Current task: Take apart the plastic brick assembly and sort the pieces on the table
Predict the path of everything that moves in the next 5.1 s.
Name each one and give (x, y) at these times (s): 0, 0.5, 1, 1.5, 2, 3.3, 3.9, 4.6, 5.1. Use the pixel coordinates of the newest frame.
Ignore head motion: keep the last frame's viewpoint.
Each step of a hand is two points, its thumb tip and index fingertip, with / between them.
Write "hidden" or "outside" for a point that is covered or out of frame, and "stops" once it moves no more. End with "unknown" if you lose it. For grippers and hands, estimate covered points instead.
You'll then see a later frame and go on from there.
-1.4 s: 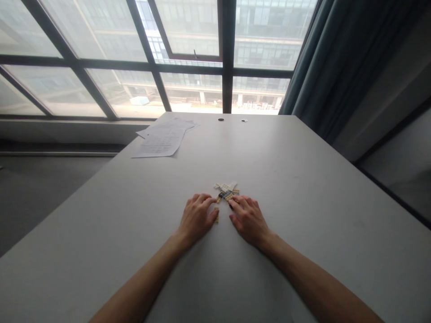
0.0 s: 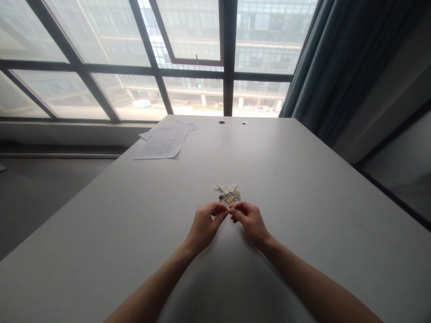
narrow tan plate: (230, 209) (236, 207) (232, 210) (243, 202) (227, 224) (223, 225) stops
left hand: (227, 211)/(226, 212) (218, 224)/(218, 208) (220, 228)/(211, 217) (216, 224)/(216, 220) (204, 229)/(218, 217) (221, 235)/(222, 214) (222, 232)/(224, 217) (219, 213)/(216, 206) (220, 198)/(219, 203)
right hand: (231, 209)/(230, 209) (236, 207)/(239, 198) (234, 222)/(232, 204) (253, 198)/(239, 204) (226, 236)/(225, 215) (233, 220)/(231, 210) (229, 227)/(224, 225) (231, 220)/(228, 217) (232, 219)/(229, 216)

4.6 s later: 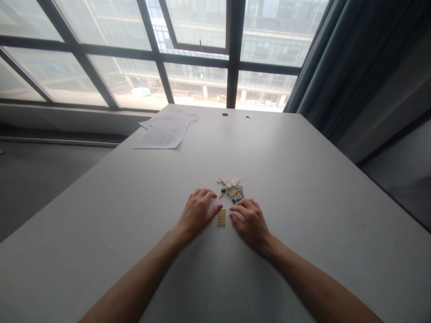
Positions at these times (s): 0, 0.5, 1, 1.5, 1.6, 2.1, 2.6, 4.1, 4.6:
narrow tan plate: hidden hidden (232, 197) (235, 202) (237, 201) (236, 204) (235, 213) (226, 218) (226, 218)
left hand: (220, 206)/(217, 199) (221, 192)/(220, 196) (226, 200)/(226, 202) (233, 208)/(231, 209) (235, 210)/(232, 211) (236, 213)/(234, 214) (236, 214)/(235, 210) (220, 233)/(227, 223) (219, 230)/(225, 219)
right hand: (232, 214)/(229, 211) (233, 213)/(230, 210) (237, 204)/(236, 199) (237, 204)/(237, 199) (239, 203)/(239, 195) (240, 202)/(236, 193) (236, 214)/(230, 202) (227, 226)/(225, 210) (230, 220)/(228, 204)

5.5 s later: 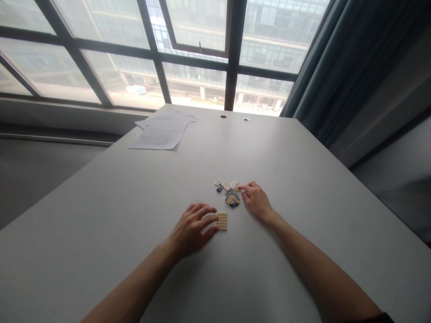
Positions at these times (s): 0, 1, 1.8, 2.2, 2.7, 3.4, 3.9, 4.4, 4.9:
wide white plate: hidden hidden hidden hidden hidden (229, 181) (237, 178) (239, 207) (236, 218)
right hand: (244, 192)/(238, 188) (236, 193)/(235, 192) (232, 198)/(234, 191) (237, 199)/(239, 193) (236, 189)/(233, 184) (229, 187)/(225, 184) (239, 178)/(234, 181) (238, 209)/(238, 207) (236, 223)/(236, 214)

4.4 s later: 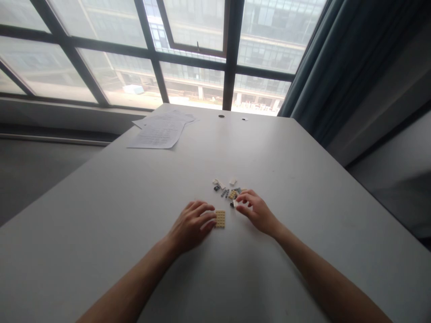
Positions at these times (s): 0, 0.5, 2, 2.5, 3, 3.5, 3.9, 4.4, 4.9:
wide white plate: (236, 204) (234, 215) (239, 214) hidden hidden hidden hidden (239, 214) (240, 213)
left hand: (214, 222)/(216, 220) (217, 230)/(221, 221) (213, 229)/(217, 211) (213, 227)/(217, 212) (212, 227)/(216, 212) (212, 227)/(217, 211) stops
right hand: (236, 206)/(236, 204) (234, 220)/(234, 212) (234, 220)/(234, 206) (220, 228)/(220, 213) (218, 228)/(220, 213) (218, 228)/(220, 212) (225, 225)/(227, 206) (242, 221)/(240, 208) (241, 217)/(240, 210)

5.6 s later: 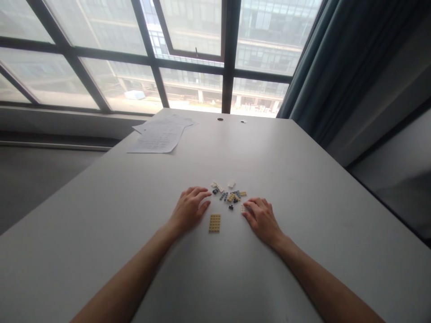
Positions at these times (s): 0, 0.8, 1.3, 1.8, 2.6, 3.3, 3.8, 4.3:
narrow white plate: hidden hidden (223, 186) (228, 198) (240, 223) stops
left hand: (209, 201)/(212, 196) (224, 193)/(223, 187) (225, 189)/(225, 184) (241, 230)/(241, 220) (210, 214)/(211, 206) stops
right hand: (245, 212)/(243, 206) (245, 212)/(243, 205) (245, 212)/(244, 203) (248, 211)/(245, 204) (245, 206)/(241, 197) (250, 197)/(243, 192) (246, 193)/(240, 188) (241, 192)/(232, 189)

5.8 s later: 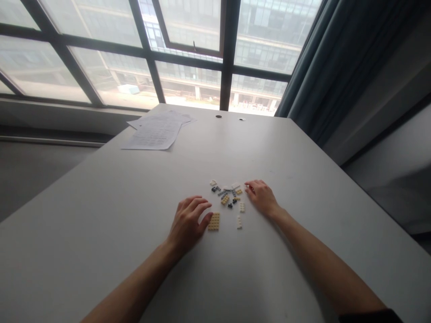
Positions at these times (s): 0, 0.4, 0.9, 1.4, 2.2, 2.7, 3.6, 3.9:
gray plate: (234, 193) (234, 193) (234, 192) (235, 191) (227, 207) (220, 216) (226, 218) (228, 220)
left hand: (210, 213)/(212, 207) (210, 213)/(212, 207) (210, 213)/(212, 207) (210, 213)/(212, 207) (217, 219)/(217, 204) (219, 221)/(220, 210) (225, 224)/(226, 214) (229, 226)/(230, 216)
right hand: (247, 188)/(244, 186) (246, 190)/(242, 186) (236, 195)/(231, 191) (236, 194)/(232, 190) (227, 203)/(230, 201) (220, 211)/(223, 207) (243, 224)/(239, 219) (241, 225)/(237, 221)

